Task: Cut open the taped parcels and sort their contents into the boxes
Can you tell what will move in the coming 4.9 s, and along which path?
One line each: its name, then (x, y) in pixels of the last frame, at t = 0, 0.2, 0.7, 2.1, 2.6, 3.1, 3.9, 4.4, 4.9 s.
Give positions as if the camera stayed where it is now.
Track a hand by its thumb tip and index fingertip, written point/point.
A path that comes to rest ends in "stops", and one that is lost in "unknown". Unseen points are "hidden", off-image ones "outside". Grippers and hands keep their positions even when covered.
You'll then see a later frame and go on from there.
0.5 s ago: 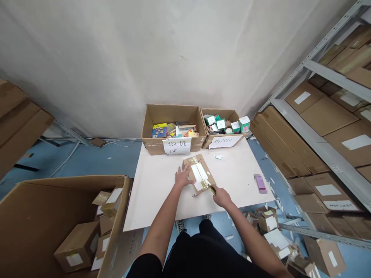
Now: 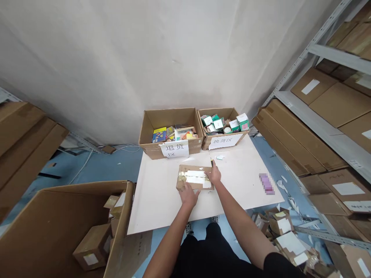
black and yellow utility knife: (213, 165) (217, 164) (214, 179) (218, 186) (213, 166) (217, 187) (217, 175) stops
left hand: (199, 188)/(189, 181) (199, 184)/(195, 176) (200, 186)/(196, 174) (199, 184)/(196, 174) (190, 186)/(187, 187) (190, 192)/(197, 175) (200, 184)/(196, 171) stops
right hand: (208, 171)/(215, 161) (215, 169)/(218, 161) (215, 183)/(213, 176) (213, 186)/(221, 181) (206, 164)/(213, 162) (212, 185)/(218, 180) (218, 178)/(215, 173) (218, 180)/(213, 175) (217, 176)/(215, 171)

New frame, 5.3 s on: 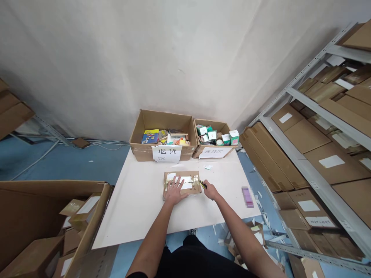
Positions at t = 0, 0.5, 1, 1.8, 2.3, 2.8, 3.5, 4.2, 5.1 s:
black and yellow utility knife: (204, 185) (218, 203) (214, 194) (218, 191) stops
left hand: (188, 194)/(184, 179) (188, 191)/(184, 178) (189, 190)/(181, 178) (181, 185)/(177, 175) (180, 180)/(172, 174) (174, 180)/(174, 188) (168, 184)/(165, 182) (161, 187)/(157, 185) (180, 212)/(179, 202)
right hand: (205, 189)/(202, 184) (215, 207)/(218, 204) (216, 192)/(216, 192) (191, 182)/(199, 177) (188, 173)/(196, 167) unknown

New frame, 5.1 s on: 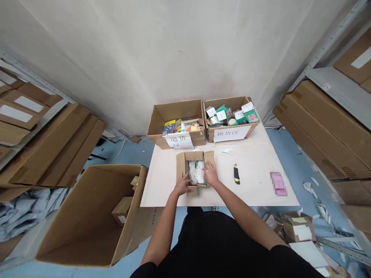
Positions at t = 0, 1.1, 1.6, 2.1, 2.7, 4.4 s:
taped cardboard parcel: (197, 171) (196, 168) (188, 170) (189, 169) (178, 167) (154, 170)
green and white product box: (200, 169) (189, 168) (181, 171) (179, 173) (156, 175) (197, 169)
left hand: (192, 191)/(192, 183) (189, 187)/(189, 186) (181, 189)/(182, 188) (182, 189)/(183, 187) (173, 185)/(174, 184) (196, 170)/(195, 164)
right hand: (205, 174)/(203, 171) (197, 173)/(191, 165) (188, 167)/(188, 167) (189, 174)/(186, 164) (176, 184)/(167, 171) (198, 175)/(203, 166)

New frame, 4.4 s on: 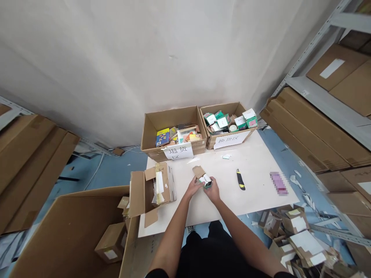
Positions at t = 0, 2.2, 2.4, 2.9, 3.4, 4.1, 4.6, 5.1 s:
green and white product box: (206, 181) hidden (213, 185) stops
right hand: (205, 187)/(209, 177) (221, 162)/(223, 153) (218, 161)/(221, 153) (220, 176)/(217, 155) (224, 178)/(225, 150) (221, 176)/(228, 150) (222, 176)/(231, 148) (222, 178)/(231, 150)

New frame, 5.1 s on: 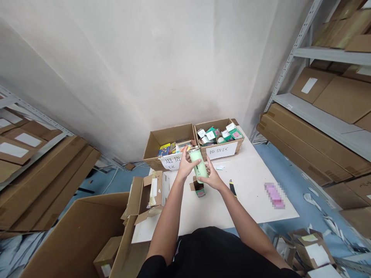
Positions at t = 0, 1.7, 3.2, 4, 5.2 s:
green and white product box: (199, 188) (197, 189) (199, 190) (199, 189) (208, 129)
pale green bottle with white lid: (199, 164) (197, 187) hidden hidden hidden
right hand: (198, 178)/(208, 155) (199, 192)/(198, 186) (203, 191)/(202, 185) (203, 192)/(203, 184) (213, 128)/(216, 118)

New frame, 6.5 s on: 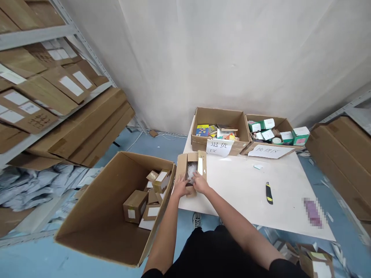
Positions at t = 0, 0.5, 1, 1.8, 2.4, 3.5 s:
taped cardboard parcel: (192, 171) (213, 174) (246, 205) outside outside hidden
left hand: (190, 192)/(191, 181) (205, 192)/(208, 192) unknown
right hand: (192, 185)/(188, 181) (220, 195)/(219, 185) (253, 230)/(251, 227) outside outside (254, 198)/(257, 185)

